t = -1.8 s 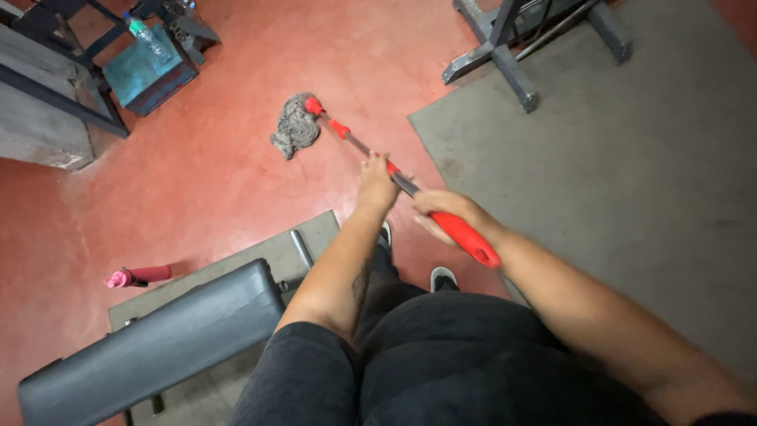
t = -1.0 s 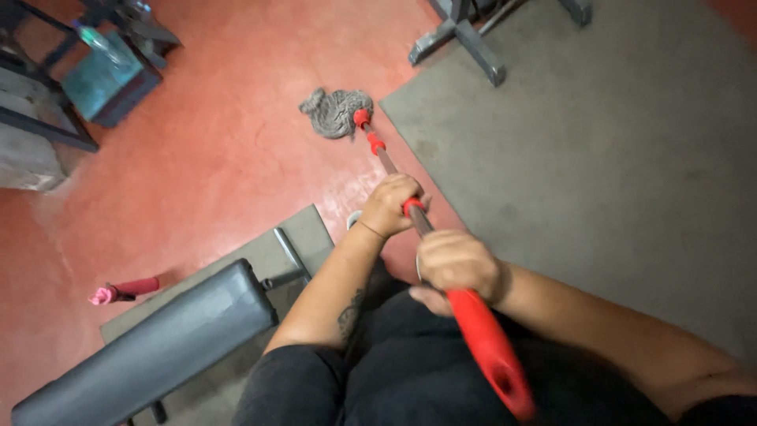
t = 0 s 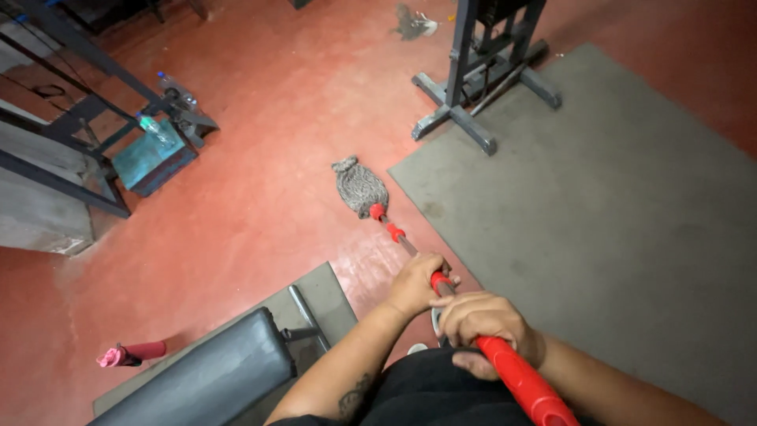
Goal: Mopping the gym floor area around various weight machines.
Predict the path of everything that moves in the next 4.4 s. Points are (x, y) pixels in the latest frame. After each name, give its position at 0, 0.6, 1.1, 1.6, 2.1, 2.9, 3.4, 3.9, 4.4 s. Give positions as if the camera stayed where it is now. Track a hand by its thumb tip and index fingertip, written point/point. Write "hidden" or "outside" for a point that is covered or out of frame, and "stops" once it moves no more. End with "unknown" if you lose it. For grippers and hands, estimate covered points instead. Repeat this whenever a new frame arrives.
string mop with red and metal handle: (410, 248) (407, 228) (453, 282) outside (551, 374) (547, 353) outside (481, 307) (370, 186)
left hand: (458, 283)/(440, 276) (433, 247)/(426, 239) (489, 309)/(467, 287) outside (586, 390)/(575, 378) (573, 378)/(561, 349) outside (519, 330)/(521, 313) (410, 222)/(403, 196)
right hand: (456, 359)/(472, 346) (442, 301)/(449, 291) (516, 408)/(525, 387) outside outside outside outside (595, 407)/(599, 402) (419, 242)/(405, 220)

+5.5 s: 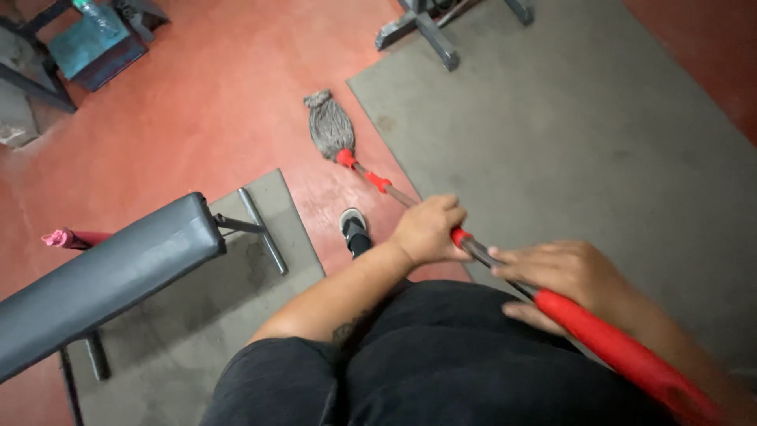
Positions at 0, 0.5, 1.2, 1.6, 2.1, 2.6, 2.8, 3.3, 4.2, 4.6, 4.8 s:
string mop with red and metal handle: (406, 200) (423, 248) (296, 152) (325, 230) (328, 252) (289, 189) (302, 205) (460, 376) (415, 350) (373, 306) (411, 334)
left hand: (470, 247)/(456, 225) (495, 305)/(483, 286) (343, 187)/(338, 173) (382, 268)/(382, 255) (402, 294)/(398, 284) (337, 206)/(335, 197) (343, 233)/(340, 212) (514, 388)/(504, 365) (454, 349)/(451, 338) (418, 305)/(400, 286) (453, 335)/(442, 319)
right hand: (509, 311)/(503, 271) (541, 379)/(522, 352) (323, 213)/(315, 195) (396, 345)/(393, 328) (419, 379)/(399, 358) (334, 252)/(318, 238) (352, 287)/(338, 273) outside outside outside/(436, 420) outside

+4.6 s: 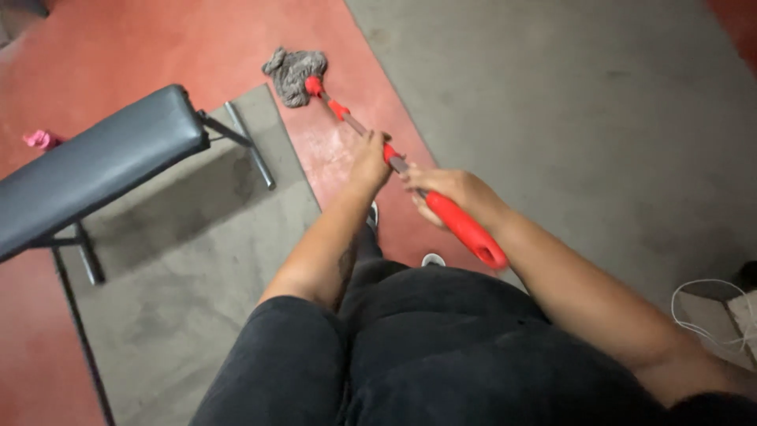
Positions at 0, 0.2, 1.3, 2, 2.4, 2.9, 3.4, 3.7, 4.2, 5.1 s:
string mop with red and metal handle: (361, 130) (394, 146) (448, 139) (458, 150) (450, 159) (459, 182) (449, 176) (439, 152) (406, 81) outside
left hand: (403, 156)/(388, 139) (434, 178)/(424, 163) (490, 204)/(486, 188) (491, 212)/(501, 191) (478, 206)/(482, 183) (474, 233)/(480, 197) (466, 224)/(470, 190) (458, 201)/(464, 171) (417, 118)/(424, 95) (390, 11)/outside
right hand: (421, 204)/(410, 188) (459, 239)/(450, 222) (520, 278)/(529, 263) (487, 215)/(484, 199) (474, 223)/(469, 175) (469, 231)/(487, 188) (470, 222)/(477, 177) (463, 201)/(470, 156) (420, 121)/(429, 82) (404, 8)/outside

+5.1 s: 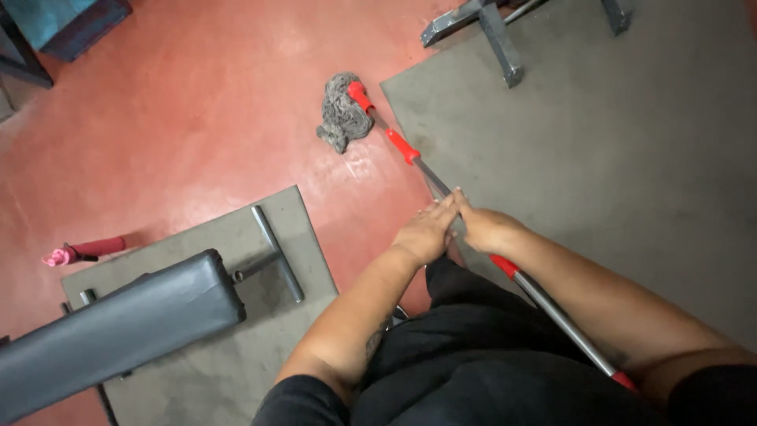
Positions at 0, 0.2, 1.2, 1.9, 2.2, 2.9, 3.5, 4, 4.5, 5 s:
string mop with red and metal handle: (440, 187) (432, 166) (426, 266) (476, 398) outside outside (409, 351) (397, 347) (472, 423) outside
left hand: (452, 237)/(458, 199) (446, 217)/(444, 174) (437, 311)/(443, 276) outside/(498, 407) outside outside (429, 386)/(428, 352) (414, 388)/(410, 346) outside/(491, 421) outside
right hand: (469, 235)/(462, 188) (459, 210)/(448, 165) (445, 303)/(451, 260) outside outside outside (446, 401)/(448, 379) (436, 387)/(432, 357) outside outside

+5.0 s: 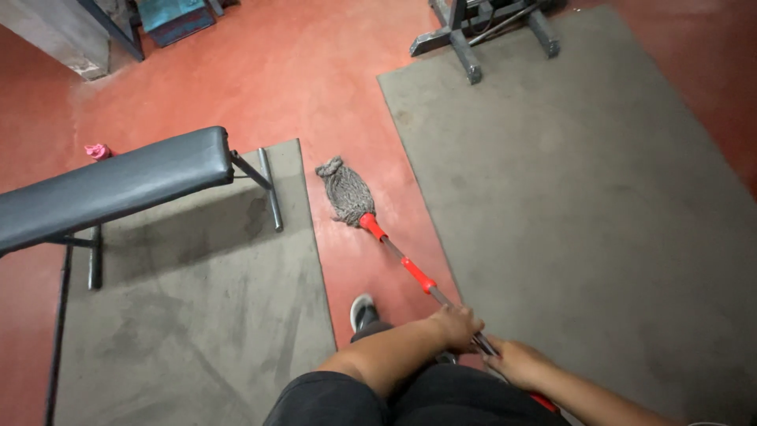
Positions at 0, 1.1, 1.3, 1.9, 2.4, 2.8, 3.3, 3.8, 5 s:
string mop with red and metal handle: (446, 303) (349, 221) (357, 235) (434, 312) (466, 350) (424, 296) (370, 211) (399, 268) (351, 210)
left hand: (475, 352)/(477, 327) (354, 253)/(358, 225) (372, 266)/(373, 244) (474, 375)/(468, 335) outside/(526, 407) (464, 362)/(469, 337) (408, 266)/(397, 232) (440, 319)/(434, 293) (386, 270)/(384, 243)
right hand: (486, 359)/(485, 344) (362, 256)/(369, 251) (369, 266)/(375, 258) (482, 380)/(477, 365) (526, 423)/(514, 397) (477, 342)/(469, 337) (395, 251)/(391, 247) (446, 329)/(438, 319) (383, 275)/(374, 267)

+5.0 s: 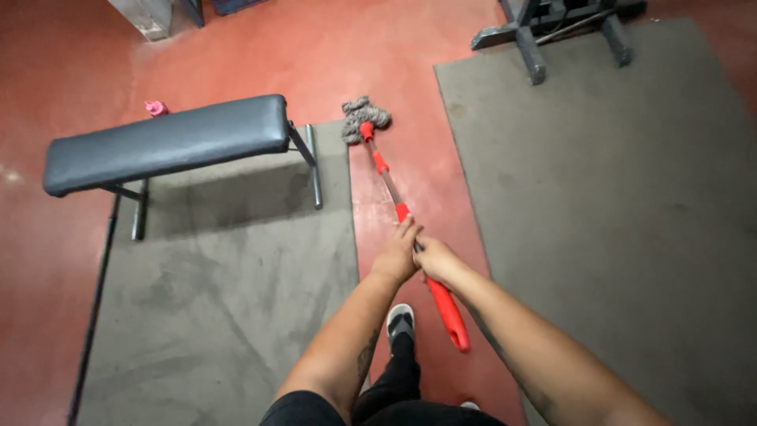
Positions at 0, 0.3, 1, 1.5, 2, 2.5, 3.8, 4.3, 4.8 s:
string mop with red and metal handle: (393, 191) (394, 180) (471, 311) (464, 327) (410, 251) (423, 254) (456, 303) (409, 190) (408, 217)
left hand: (419, 254)/(421, 227) (413, 240)/(419, 212) (501, 351)/(504, 332) (498, 365)/(501, 351) (430, 281)/(433, 265) (449, 297)/(449, 268) (500, 337)/(495, 323) (453, 226)/(449, 212) (460, 258)/(445, 251)
right hand: (416, 259)/(408, 250) (415, 239)/(411, 225) outside/(550, 394) outside/(540, 413) (449, 338)/(441, 306) (471, 345)/(462, 309) outside/(539, 379) (466, 246)/(454, 233) (455, 312)/(434, 273)

